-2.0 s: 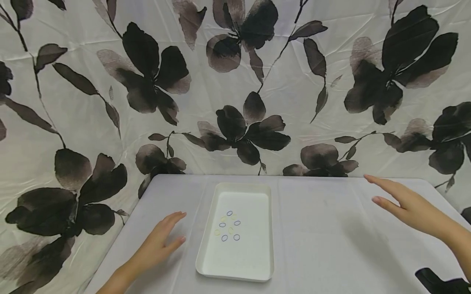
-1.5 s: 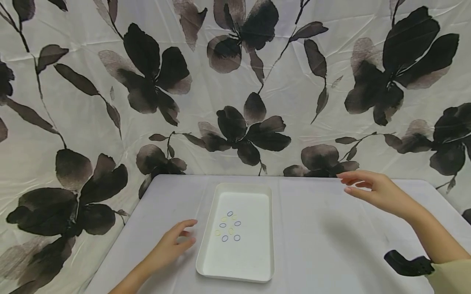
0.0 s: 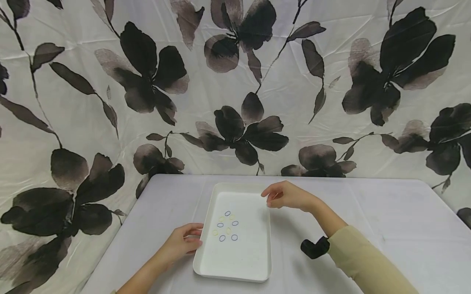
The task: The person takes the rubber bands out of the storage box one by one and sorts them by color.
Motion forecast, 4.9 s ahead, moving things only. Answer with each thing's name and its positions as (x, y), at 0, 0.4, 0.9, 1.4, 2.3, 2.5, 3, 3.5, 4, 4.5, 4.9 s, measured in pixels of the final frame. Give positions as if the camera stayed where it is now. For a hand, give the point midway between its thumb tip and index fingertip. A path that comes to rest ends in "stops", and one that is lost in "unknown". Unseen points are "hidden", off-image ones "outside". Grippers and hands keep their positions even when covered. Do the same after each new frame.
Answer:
blue rubber band: (235, 223) (235, 223) (235, 223) (234, 223) (233, 223) (233, 222) (241, 218) (255, 210) (272, 210) (280, 221) (279, 220)
right hand: (258, 201) (246, 202) (232, 211) (229, 221) (227, 222) (227, 220) (234, 214) (249, 207) (267, 206) (273, 218) (274, 218)

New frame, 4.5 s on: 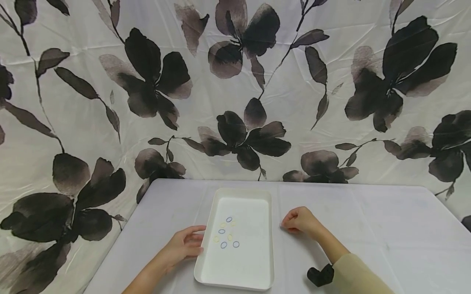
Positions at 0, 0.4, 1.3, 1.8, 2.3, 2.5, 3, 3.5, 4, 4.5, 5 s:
right hand: (276, 224) (276, 224) (276, 221) (265, 208) (244, 208) (237, 211) (228, 218) (227, 223) (228, 225) (228, 226) (231, 225)

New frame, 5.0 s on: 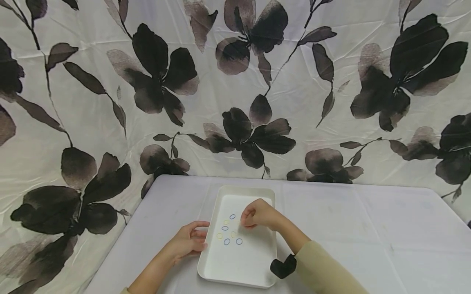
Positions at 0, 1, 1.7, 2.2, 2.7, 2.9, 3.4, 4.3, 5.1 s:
yellow rubber band: (241, 226) (281, 224) (287, 238) stops
right hand: (236, 222) (273, 222) (280, 235) (279, 236) (280, 234) (281, 229) (273, 216) (241, 219) (234, 240)

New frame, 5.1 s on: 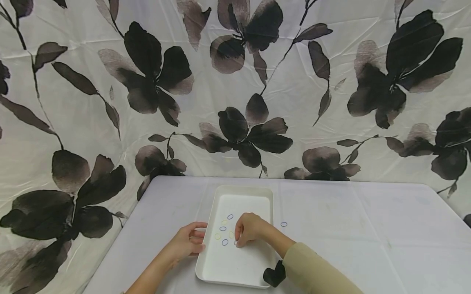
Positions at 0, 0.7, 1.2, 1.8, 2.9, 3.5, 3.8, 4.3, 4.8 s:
blue rubber band: (236, 243) (239, 242) (242, 231) (250, 222) (282, 221) (290, 226) stops
right hand: (232, 241) (235, 237) (237, 228) (244, 219) (276, 218) (284, 223) (286, 223) stops

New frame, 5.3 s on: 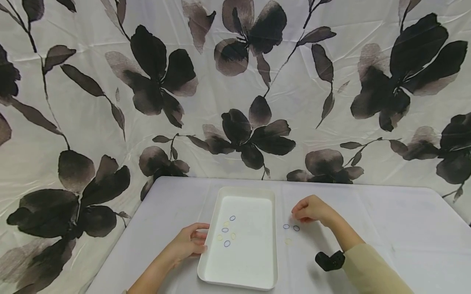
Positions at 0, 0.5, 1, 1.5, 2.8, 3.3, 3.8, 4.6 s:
yellow rubber band: (233, 236) (233, 236) (233, 236) (233, 236) (234, 238) (237, 230) (242, 222) (260, 218)
right hand: (284, 214) (271, 211) (257, 210) (238, 221) (229, 238) (233, 226) (236, 217) (253, 213)

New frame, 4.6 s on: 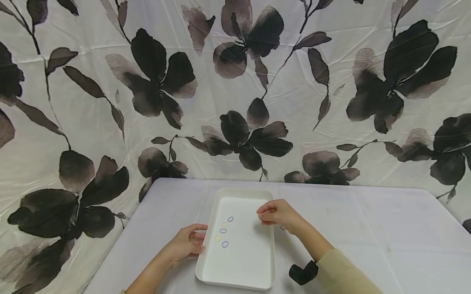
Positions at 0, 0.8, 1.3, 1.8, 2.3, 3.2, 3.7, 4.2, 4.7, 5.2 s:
yellow rubber band: (258, 219) (282, 226) (292, 233) (294, 241) stops
right hand: (251, 214) (276, 222) (285, 228) (285, 236) (286, 239) (272, 219) (251, 217) (235, 225) (225, 236) (221, 241)

